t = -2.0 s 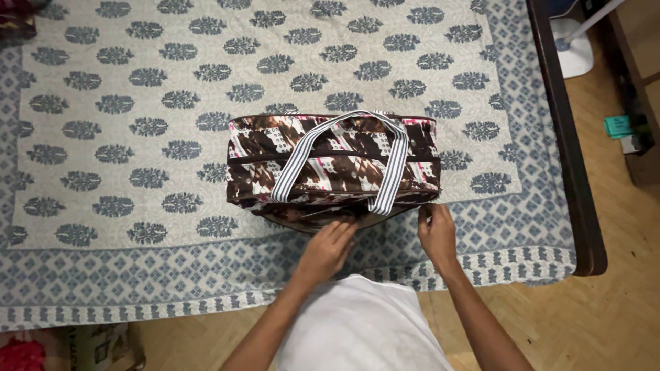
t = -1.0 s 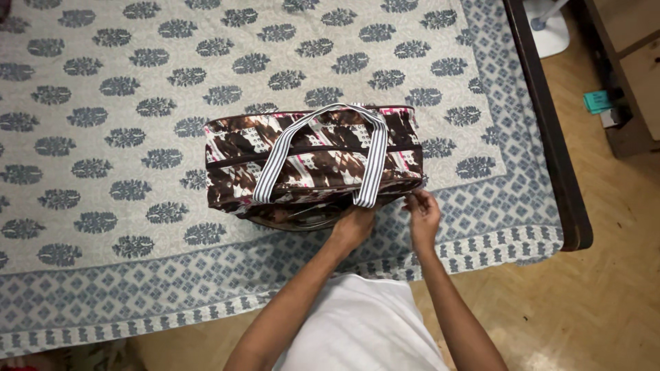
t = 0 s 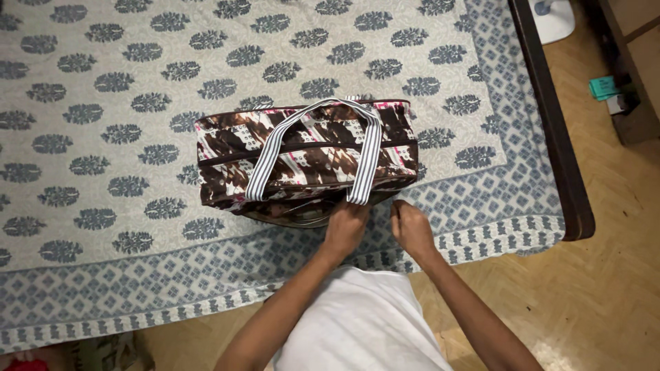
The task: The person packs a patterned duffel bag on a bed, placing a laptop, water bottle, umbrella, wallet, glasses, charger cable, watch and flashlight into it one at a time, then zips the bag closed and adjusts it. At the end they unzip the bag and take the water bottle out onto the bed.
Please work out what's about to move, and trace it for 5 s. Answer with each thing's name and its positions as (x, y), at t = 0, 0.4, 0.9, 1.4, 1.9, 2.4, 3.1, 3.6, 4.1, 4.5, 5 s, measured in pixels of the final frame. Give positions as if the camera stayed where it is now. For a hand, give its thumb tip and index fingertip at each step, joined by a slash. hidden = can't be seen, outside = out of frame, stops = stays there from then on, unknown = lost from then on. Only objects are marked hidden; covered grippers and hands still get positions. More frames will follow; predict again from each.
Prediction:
brown patterned duffel bag with striped handles: (307, 157) (310, 158) (312, 160) (317, 155) (326, 151) (327, 151) (318, 156) (293, 161) (299, 158) (315, 153) (314, 153)
left hand: (364, 216)/(370, 205) (372, 208)/(371, 207) (377, 211)/(375, 213) (315, 224)/(315, 220) (273, 239)/(269, 226) (239, 215)/(238, 212) (244, 180)/(231, 179) (275, 255)/(248, 211) (235, 250)/(228, 245) (210, 163)/(210, 152) (257, 77)/(253, 67)
right hand: (395, 212)/(395, 204) (384, 219)/(385, 214) (388, 202)/(385, 202) (386, 187)/(384, 184) (396, 193)/(392, 187) (398, 193)/(395, 188) (380, 181)/(403, 159) (283, 312)/(259, 287) (399, 83)/(417, 72) (347, 103)/(350, 115) (307, 39)/(302, 51)

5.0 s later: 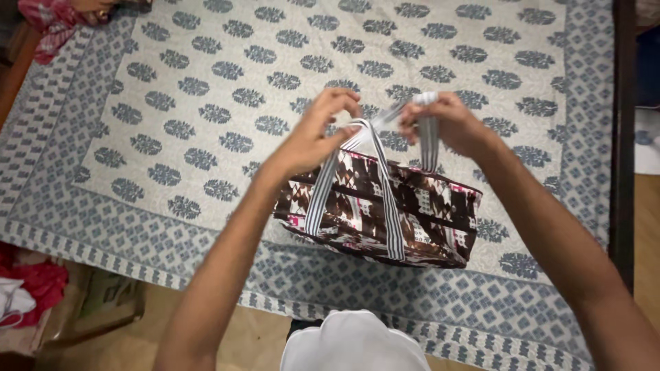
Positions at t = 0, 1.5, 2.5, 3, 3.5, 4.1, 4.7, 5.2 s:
brown patterned duffel bag with striped handles: (377, 209) (362, 196) (344, 206) (361, 200) (356, 213) (359, 205) (362, 195) (362, 140)
left hand: (359, 130)/(359, 121) outside (264, 153)/(259, 150) (268, 194)/(263, 192) (260, 223)/(257, 218) (269, 172)/(264, 183) (285, 154)/(271, 165) (272, 77)/(246, 86)
right hand: (412, 113)/(402, 119) outside (452, 66)/(393, 86) (488, 230)/(490, 224) (446, 236)/(443, 230) (470, 210)/(468, 224) (456, 180)/(463, 196) (477, 116)/(493, 125)

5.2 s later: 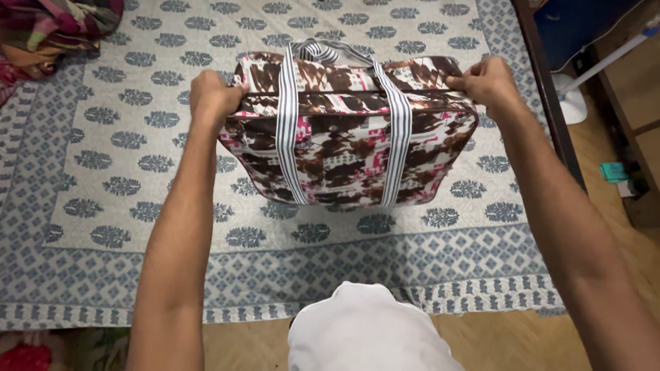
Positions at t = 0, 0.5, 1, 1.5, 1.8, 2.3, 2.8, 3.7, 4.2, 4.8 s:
brown patterned duffel bag with striped handles: (348, 122) (342, 137) (338, 153) (338, 148) (341, 135) (338, 146) (341, 167) (340, 154) (342, 140) (345, 152)
left hand: (253, 83)/(229, 95) (253, 108)/(245, 123) (256, 126)/(245, 132) (265, 95)/(265, 98) (268, 82)/(266, 85) (256, 165)/(248, 173) (259, 198)/(248, 199) (298, 129)/(289, 121) (336, 71)/(322, 26) (337, 73)/(339, 68)
right hand: (439, 79)/(453, 84) (423, 102)/(431, 114) (418, 112)/(429, 115) (404, 91)/(402, 91) (400, 73)/(400, 77) (428, 152)/(432, 157) (431, 188)/(434, 190) (335, 83)/(340, 79) (337, 88)/(330, 13) (360, 76)/(357, 46)

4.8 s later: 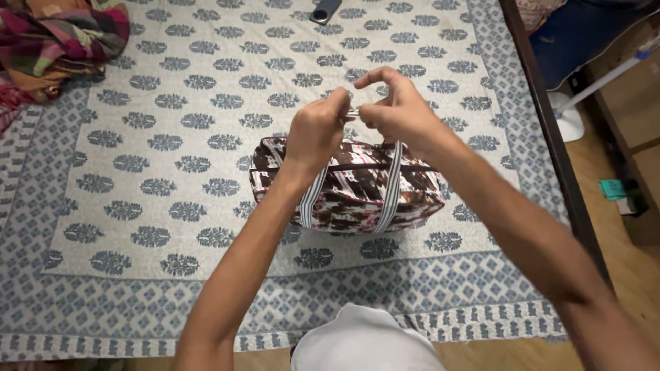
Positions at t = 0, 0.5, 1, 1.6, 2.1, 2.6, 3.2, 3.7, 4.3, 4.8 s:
brown patterned duffel bag with striped handles: (349, 185) (390, 200) (394, 174) (383, 173) (415, 167) (431, 198) (437, 224) (435, 224) (414, 212) (412, 211)
left hand: (341, 108)/(343, 105) (402, 23)/(401, 19) (445, 15)/(471, 35) (413, 61)/(427, 94) (512, 38)/(483, 89) (532, 55)/(518, 101) (497, 129)/(493, 163) (463, 159)/(471, 167) (277, 182)/(249, 177) (387, 187)/(370, 204)
right hand: (364, 113)/(361, 83) outside outside (493, 48)/(440, 36) (610, 47)/(541, 29) unknown

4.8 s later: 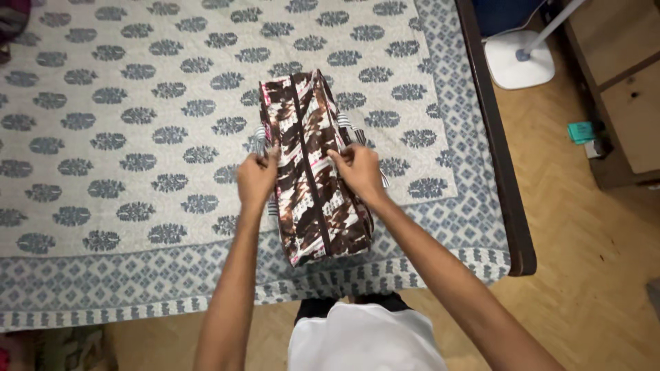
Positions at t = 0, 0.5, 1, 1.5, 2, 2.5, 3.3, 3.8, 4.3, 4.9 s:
left hand: (276, 145)/(267, 164) (272, 144)/(272, 152) (295, 226)/(284, 242) (299, 255)/(295, 265) (299, 249)/(296, 260) (304, 247)/(300, 252) (336, 250)/(324, 251) (335, 258)/(326, 260) (341, 278)/(330, 278) (297, 202)/(289, 165)
right hand: (328, 148)/(340, 154) (344, 149)/(349, 152) (360, 224)/(368, 207) (353, 282)/(350, 272) (344, 273)/(335, 267) (327, 236)/(331, 225) (338, 229)/(337, 222) (302, 111)/(302, 104) (282, 75)/(285, 65) (334, 160)/(348, 118)

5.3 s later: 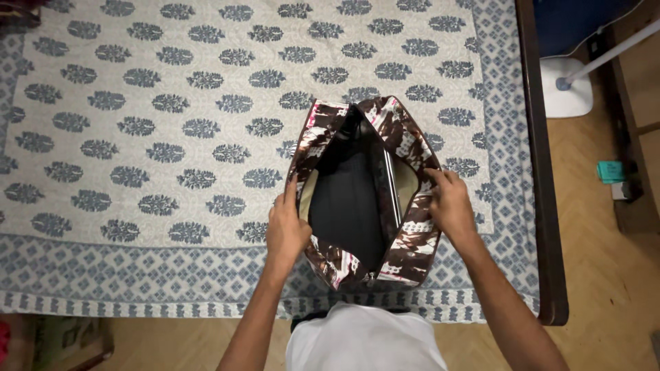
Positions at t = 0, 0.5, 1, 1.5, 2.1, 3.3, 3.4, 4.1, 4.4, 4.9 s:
brown patterned duffel bag with striped handles: (361, 193) (366, 193) (362, 192) (361, 190) (365, 206) (373, 215) (377, 215) (391, 210) (389, 208) (384, 194)
left hand: (296, 218)/(292, 175) (308, 219)/(296, 180) (318, 208)/(315, 204) (295, 222)/(301, 220) (278, 152)/(278, 124) (378, 88)/(382, 131) (397, 66)/(390, 117) (454, 15)/(415, 107) (425, 44)/(405, 121) (421, 90)/(406, 120)
right hand: (438, 194)/(428, 170) (421, 191)/(429, 163) (404, 178)/(405, 183) (435, 213)/(422, 220) (461, 131)/(425, 125) (389, 98)/(386, 160) (411, 69)/(401, 140) (463, 26)/(440, 90) (448, 38)/(430, 83) (421, 74)/(413, 98)

